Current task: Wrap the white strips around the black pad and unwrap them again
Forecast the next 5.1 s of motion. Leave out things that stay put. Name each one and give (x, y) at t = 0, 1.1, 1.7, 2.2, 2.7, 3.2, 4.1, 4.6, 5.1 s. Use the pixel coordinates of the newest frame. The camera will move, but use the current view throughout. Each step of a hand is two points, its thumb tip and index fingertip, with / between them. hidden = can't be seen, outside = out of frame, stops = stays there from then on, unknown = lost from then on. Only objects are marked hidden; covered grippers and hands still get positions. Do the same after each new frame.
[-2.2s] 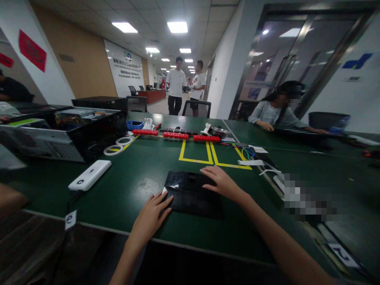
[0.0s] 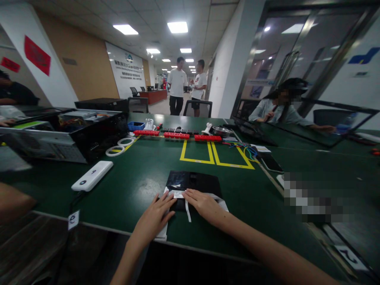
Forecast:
black pad: (195, 192) (195, 192) (195, 192) (194, 192) (229, 182) (247, 180) (250, 181) (251, 180) (238, 179)
white ribbon strips: (186, 195) (187, 195) (189, 196) (186, 196) (225, 186) (243, 182) (257, 158) (263, 163) (263, 163)
left hand: (171, 211)/(178, 199) (170, 209)/(178, 197) (163, 202)/(167, 190) (158, 199)/(163, 193) (159, 200)/(163, 193) (159, 200)/(163, 194) (160, 200)/(164, 195) (160, 200)/(165, 195) (162, 202)/(167, 196)
right hand: (192, 201)/(181, 196) (195, 231)/(180, 206) (197, 197)/(186, 183) (185, 220)/(181, 187) (235, 201)/(218, 176) (254, 190)/(242, 171) (286, 166)/(284, 165) (257, 176)/(253, 167) (237, 194)/(229, 174)

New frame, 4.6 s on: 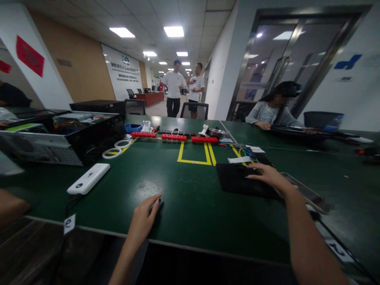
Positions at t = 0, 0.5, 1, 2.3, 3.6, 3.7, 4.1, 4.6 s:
black pad: (246, 180) (233, 179) (194, 191) stops
white ribbon strips: (254, 162) (254, 162) (254, 162) hidden (183, 193) stops
left hand: (158, 201)/(162, 196) (160, 203)/(164, 197) (167, 211)/(173, 197) (168, 210)/(175, 198) (167, 212)/(172, 198) (166, 211)/(171, 197) stops
right hand: (251, 175)/(247, 167) (233, 193)/(225, 174) (186, 210)/(185, 185) unknown

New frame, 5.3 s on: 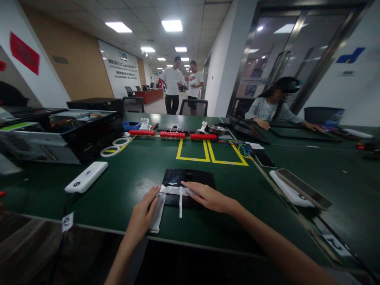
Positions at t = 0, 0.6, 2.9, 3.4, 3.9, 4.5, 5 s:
black pad: (189, 188) (190, 189) (242, 181) stops
white ribbon strips: (181, 191) (182, 191) (236, 181) (236, 181) (236, 181) (235, 181) (239, 173)
smartphone: (303, 188) (303, 188) (310, 186) (291, 182) (294, 186) stops
right hand: (192, 196)/(181, 183) (183, 210)/(179, 182) (306, 183)/(320, 184) (279, 176)/(298, 172) (252, 176)/(251, 160) (251, 187)/(252, 181) (261, 177)/(260, 171)

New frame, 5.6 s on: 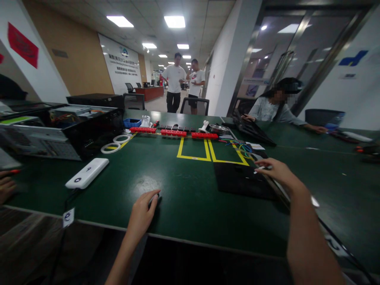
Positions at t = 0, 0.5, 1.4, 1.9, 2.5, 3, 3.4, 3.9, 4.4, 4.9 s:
black pad: (243, 180) (217, 181) (191, 185) stops
white ribbon strips: (255, 162) (265, 165) (265, 165) (266, 164) (279, 149) (207, 190) (188, 190) (184, 189) stops
left hand: (157, 196)/(161, 191) (163, 200)/(166, 193) (169, 207)/(173, 195) (171, 202)/(174, 192) (171, 200)/(174, 189) (161, 188)/(167, 183) (172, 201)/(177, 191) (176, 206)/(182, 194) (175, 204)/(181, 191) (179, 199)/(182, 191)
right hand: (255, 168)/(255, 165) (213, 190)/(213, 177) (239, 153)/(240, 149) (270, 167)/(272, 162) (281, 154)/(289, 145) (214, 190)/(204, 180) (191, 189)/(188, 186) (188, 187)/(183, 185) (186, 194)/(183, 190) (189, 214)/(184, 190)

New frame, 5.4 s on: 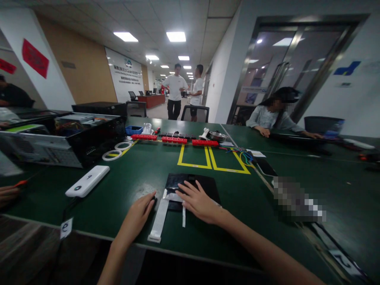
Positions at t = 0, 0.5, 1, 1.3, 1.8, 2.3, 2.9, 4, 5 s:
black pad: (192, 195) (192, 195) (192, 195) (192, 195) (192, 195) (191, 195) (235, 187) (248, 189) (240, 187)
white ribbon strips: (182, 199) (181, 198) (183, 198) (183, 198) (183, 199) (179, 201) (229, 190) (251, 172) (263, 171)
left hand: (154, 201)/(157, 193) (154, 202)/(158, 195) (176, 209)/(184, 200) (182, 219)/(190, 204) (183, 215)/(191, 202) (148, 203)/(152, 196) (149, 206)/(153, 199) stops
right hand: (184, 203)/(176, 192) (180, 205)/(173, 194) (195, 192)/(187, 189) (194, 226)/(185, 200) (193, 219)/(184, 198) (170, 209)/(165, 191) (223, 199)/(215, 182) (267, 181)/(267, 179) (241, 201)/(235, 182)

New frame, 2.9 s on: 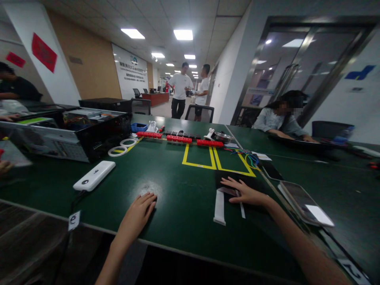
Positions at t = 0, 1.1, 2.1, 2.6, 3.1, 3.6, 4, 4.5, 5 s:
black pad: (242, 190) (255, 193) (247, 190) (207, 193) (204, 195) stops
white ribbon strips: (236, 192) (258, 175) (271, 175) (271, 175) (271, 175) (254, 166) (240, 158) (198, 194) (195, 197)
left hand: (155, 203)/(158, 197) (155, 204)/(159, 197) (155, 204)/(158, 197) (180, 209)/(185, 198) (179, 208)/(185, 199) (177, 207)/(184, 199) (177, 204)/(182, 196) (181, 206)/(184, 194) (202, 225)/(197, 199)
right hand: (229, 201)/(220, 183) (275, 185)/(275, 183) (247, 204)/(241, 184) (204, 213)/(200, 188) (265, 176)/(269, 171) unknown

